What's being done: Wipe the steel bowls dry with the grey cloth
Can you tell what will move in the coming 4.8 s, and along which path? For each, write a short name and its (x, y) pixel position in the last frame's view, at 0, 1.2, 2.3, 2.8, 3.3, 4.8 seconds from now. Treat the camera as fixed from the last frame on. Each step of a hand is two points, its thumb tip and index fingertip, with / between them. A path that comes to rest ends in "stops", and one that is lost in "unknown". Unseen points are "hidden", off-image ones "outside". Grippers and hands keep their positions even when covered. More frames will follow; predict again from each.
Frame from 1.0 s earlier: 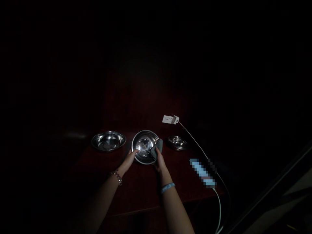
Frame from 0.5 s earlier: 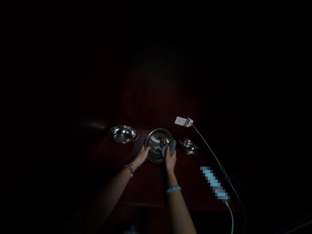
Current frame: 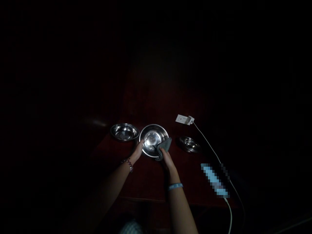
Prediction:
large steel bowl: (154, 140) (159, 145) (153, 153) (155, 153) stops
grey cloth: (164, 146) (171, 150) (167, 161) (168, 160) (169, 161) (171, 160)
left hand: (144, 139)/(145, 140) (151, 143)/(149, 141) (142, 158)/(143, 149) (147, 159)/(144, 147) unknown
right hand: (160, 146)/(158, 144) (165, 150)/(164, 152) (162, 162)/(159, 162) (163, 160)/(160, 159) (163, 160)/(161, 158) (166, 158)/(165, 155)

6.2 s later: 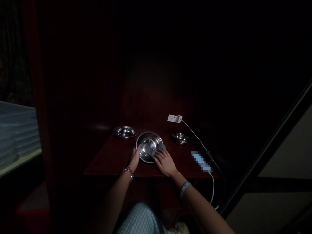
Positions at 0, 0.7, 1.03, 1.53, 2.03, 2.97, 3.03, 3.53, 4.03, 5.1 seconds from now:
grey cloth: (159, 150) (147, 155) (152, 146) (161, 148) (155, 157) (152, 145) (153, 144) (159, 155) (144, 159) (165, 152)
right hand: (154, 158)/(153, 155) (142, 155)/(139, 148) (143, 151)/(145, 143) (150, 155)/(152, 147) (145, 159)/(144, 156) (147, 150)/(149, 142) (149, 150)/(150, 142) (151, 161)/(150, 158) (140, 166)/(139, 156) (163, 148)/(159, 149)

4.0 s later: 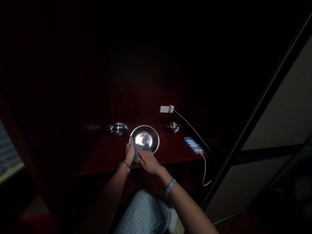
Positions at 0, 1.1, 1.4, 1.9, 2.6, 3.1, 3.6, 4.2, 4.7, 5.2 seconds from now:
grey cloth: (140, 151) (159, 142) (161, 141) (139, 146) (146, 134) (152, 144) (139, 140) (145, 135) (152, 146) (135, 138)
right hand: (137, 158)/(135, 149) (157, 138)/(153, 140) (163, 139)/(158, 138) (139, 153)/(138, 141) (142, 134)/(142, 129) (149, 148)/(150, 138) (134, 144)/(133, 135) (144, 133)/(142, 130) (146, 153)/(147, 142) (130, 141)/(128, 138)

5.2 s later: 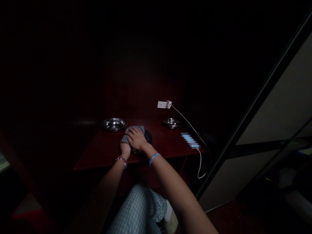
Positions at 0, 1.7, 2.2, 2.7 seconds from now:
large steel bowl: hidden (139, 140) (137, 139) (148, 135)
grey cloth: (132, 133) (153, 143) (162, 143) (169, 143)
right hand: (127, 137)/(125, 133) (154, 147)/(153, 138) (165, 141)/(171, 134) (164, 133)/(150, 137)

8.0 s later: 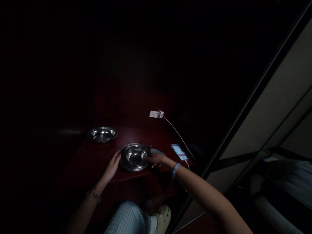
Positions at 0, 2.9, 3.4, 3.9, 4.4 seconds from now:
large steel bowl: (135, 159) (161, 133) stops
left hand: (119, 153)/(122, 149) (124, 158)/(128, 159) (125, 156)/(129, 159) (125, 147)/(128, 146) (109, 138)/(108, 140)

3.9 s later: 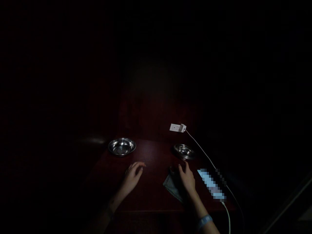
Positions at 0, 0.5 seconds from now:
left hand: (142, 166)/(145, 165) (127, 153)/(126, 153)
right hand: (179, 164)/(182, 160) (172, 183)/(171, 177)

